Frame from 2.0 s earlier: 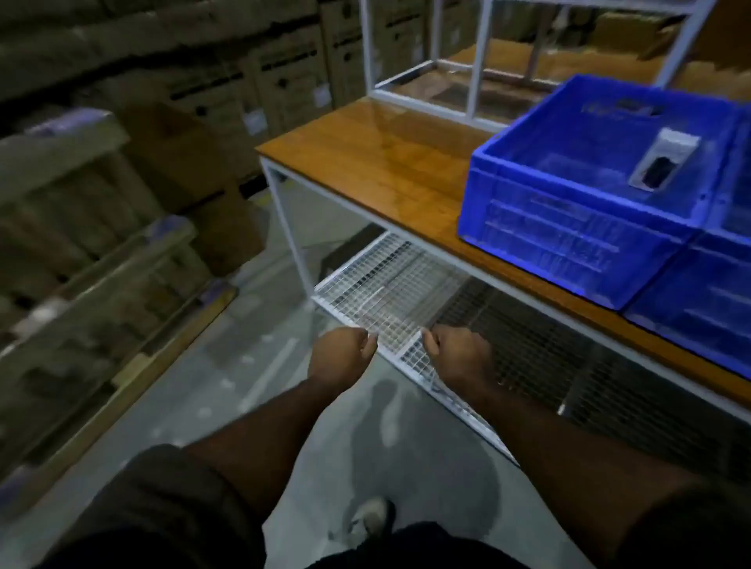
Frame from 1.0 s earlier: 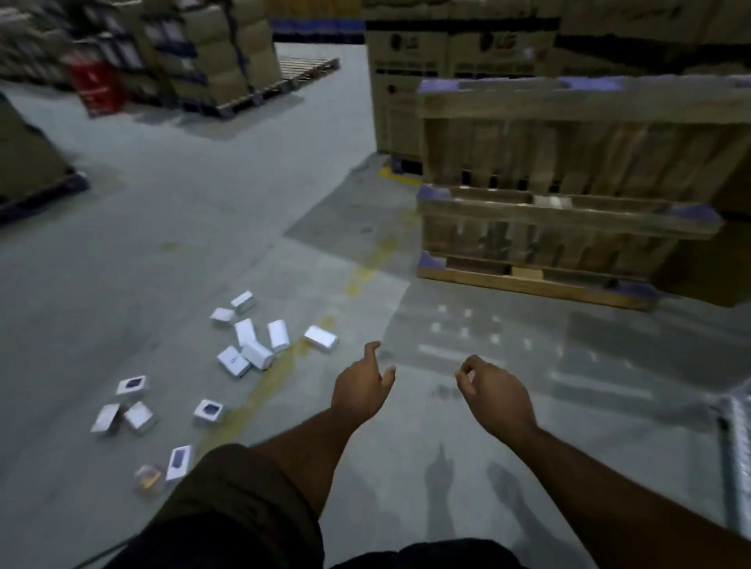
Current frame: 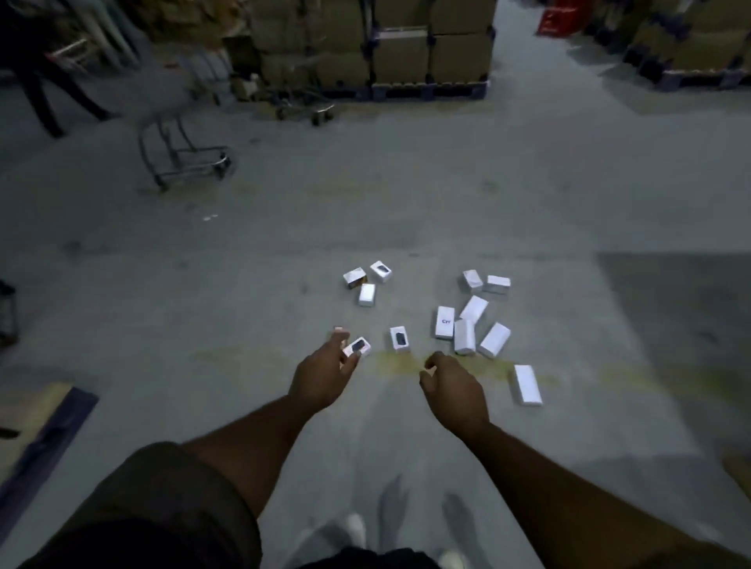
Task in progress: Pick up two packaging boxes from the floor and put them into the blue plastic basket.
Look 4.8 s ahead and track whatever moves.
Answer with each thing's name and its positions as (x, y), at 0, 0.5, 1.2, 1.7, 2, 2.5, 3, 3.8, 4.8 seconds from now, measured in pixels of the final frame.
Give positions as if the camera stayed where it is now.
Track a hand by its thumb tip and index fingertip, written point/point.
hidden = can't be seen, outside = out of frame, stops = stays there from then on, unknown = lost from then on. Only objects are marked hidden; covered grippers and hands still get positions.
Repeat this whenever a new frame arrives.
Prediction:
left hand: (357, 352)/(349, 336) (285, 320)/(269, 304) (241, 234)/(237, 233) (259, 189)/(258, 193) (275, 173)/(277, 177) (299, 171)/(305, 173) (341, 190)/(345, 191) (363, 268)/(362, 266) (370, 268)/(369, 265)
right hand: (423, 371)/(429, 365) (344, 311)/(349, 301) (282, 248)/(292, 243) (298, 208)/(307, 206) (307, 194)/(316, 196) (308, 184)/(318, 186) (345, 203)/(351, 207) (361, 274)/(368, 279) (373, 274)/(377, 285)

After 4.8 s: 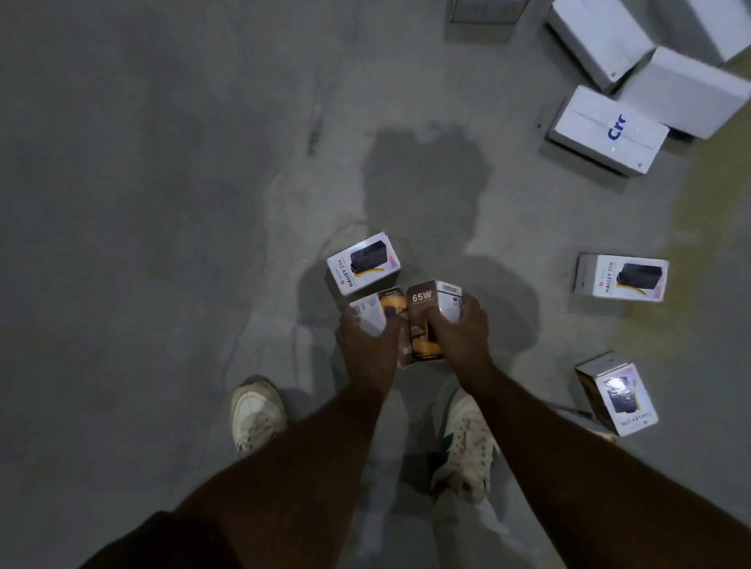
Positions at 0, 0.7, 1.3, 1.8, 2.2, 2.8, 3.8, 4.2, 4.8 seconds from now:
white and brown 65W product box: (380, 319) (558, 342) hidden hidden hidden hidden hidden hidden hidden
white and brown 65W product box: (433, 317) (687, 377) hidden hidden hidden hidden hidden hidden hidden

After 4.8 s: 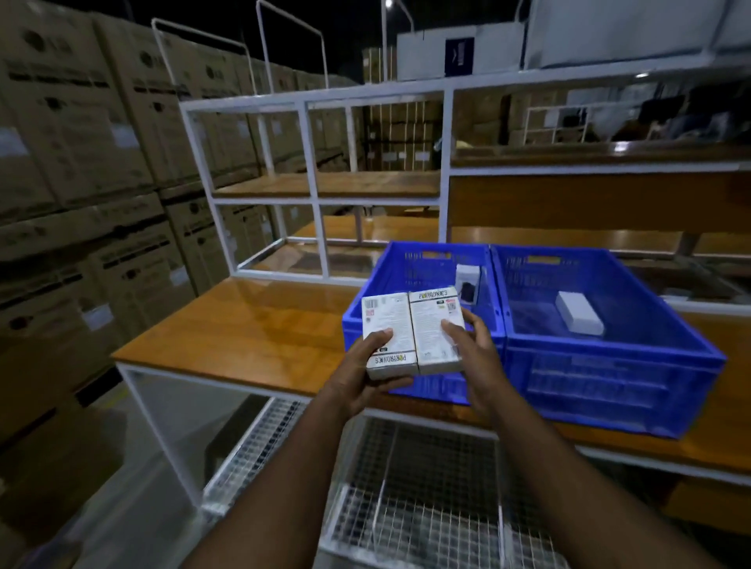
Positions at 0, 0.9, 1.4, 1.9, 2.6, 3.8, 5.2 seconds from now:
white and brown 65W product box: (388, 334) (412, 322) (416, 336) hidden hidden hidden hidden
left hand: (391, 337)/(398, 336) (416, 321)/(404, 330) (411, 328)/(399, 331) (394, 297)/(387, 309) (240, 356)/(237, 379) unknown
right hand: (442, 323)/(451, 310) (433, 321)/(443, 334) (436, 338)/(451, 338) (403, 299)/(408, 310) (270, 354)/(272, 356) unknown

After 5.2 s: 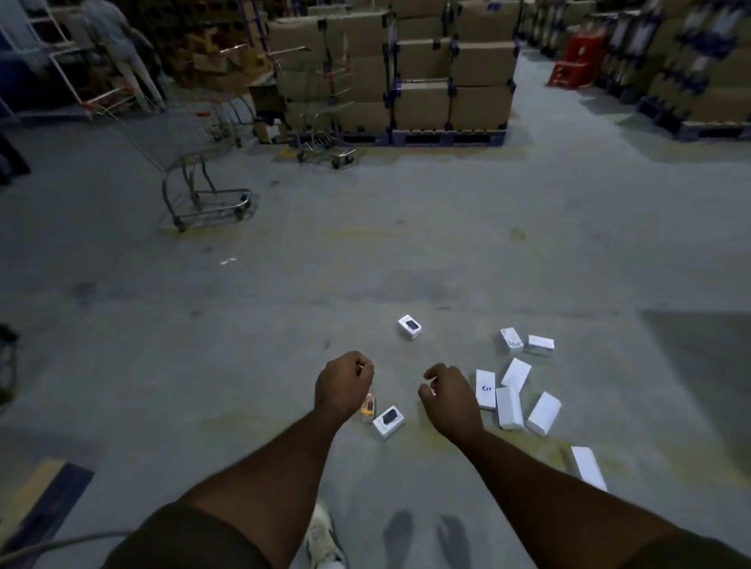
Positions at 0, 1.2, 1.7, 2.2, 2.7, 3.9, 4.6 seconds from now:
white Halley 20K power bank box: (410, 326) (410, 326) (410, 326) (410, 326) (410, 326) (429, 335) (433, 374)
left hand: (369, 366)/(368, 374) (320, 226)/(316, 231) (380, 211)/(376, 215) (413, 239)/(419, 238) (422, 273)/(427, 273) (426, 335)/(428, 331) (433, 377)/(435, 377)
right hand: (423, 386)/(426, 377) (348, 245)/(351, 245) (394, 228)/(398, 230) (418, 243)/(422, 244) (422, 280)/(425, 283) (428, 337)/(432, 348) (432, 384)/(433, 390)

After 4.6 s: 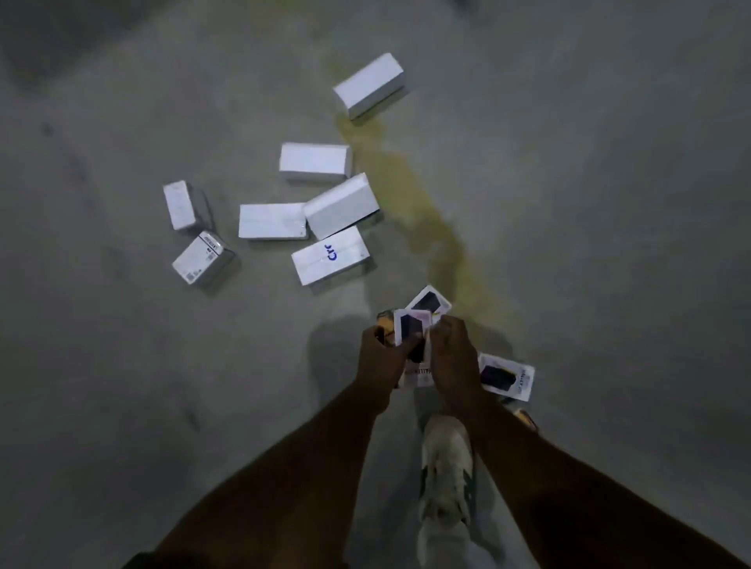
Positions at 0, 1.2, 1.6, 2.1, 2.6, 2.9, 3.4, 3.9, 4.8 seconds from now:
white Halley 20K power bank box: (411, 340) (415, 294) (478, 218) hidden hidden hidden hidden hidden hidden
white Halley 20K power bank box: (429, 304) (445, 293) (523, 231) hidden hidden hidden hidden hidden hidden
left hand: (423, 334)/(410, 334) (418, 287)/(407, 298) (499, 189)/(506, 222) unknown
right hand: (438, 328)/(438, 323) (439, 286)/(462, 297) (553, 225)/(554, 222) unknown

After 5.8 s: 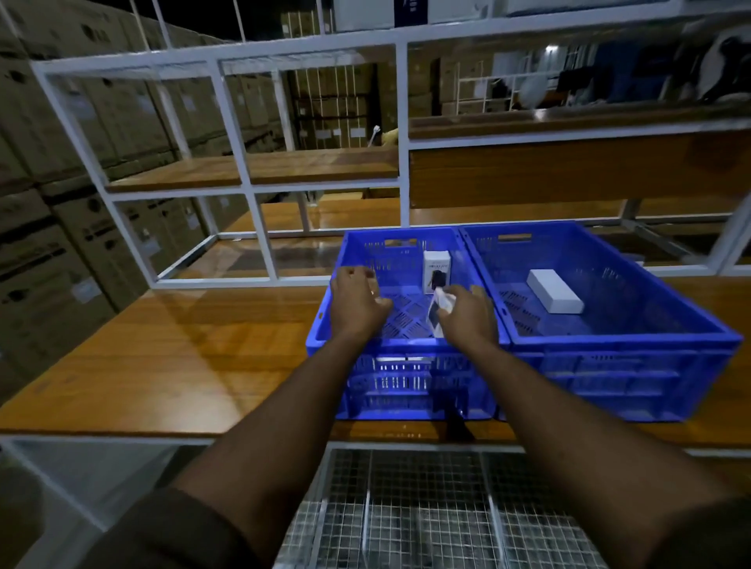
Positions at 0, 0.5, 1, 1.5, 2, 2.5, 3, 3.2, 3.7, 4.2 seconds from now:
white Halley 20K power bank box: (371, 287) (402, 322) (380, 325) (358, 329) (358, 329) hidden hidden hidden hidden hidden
white Halley 20K power bank box: (441, 312) (430, 330) (433, 327) (442, 327) (442, 327) (442, 327) hidden hidden hidden hidden
left hand: (385, 303)/(372, 277) (419, 316)/(398, 327) (401, 313)/(392, 312) (403, 308)/(402, 320) (495, 356)/(496, 350) outside unknown
right hand: (441, 307)/(448, 290) (419, 308)/(431, 331) (422, 313)/(433, 342) (426, 328)/(432, 333) (513, 366)/(521, 366) outside unknown

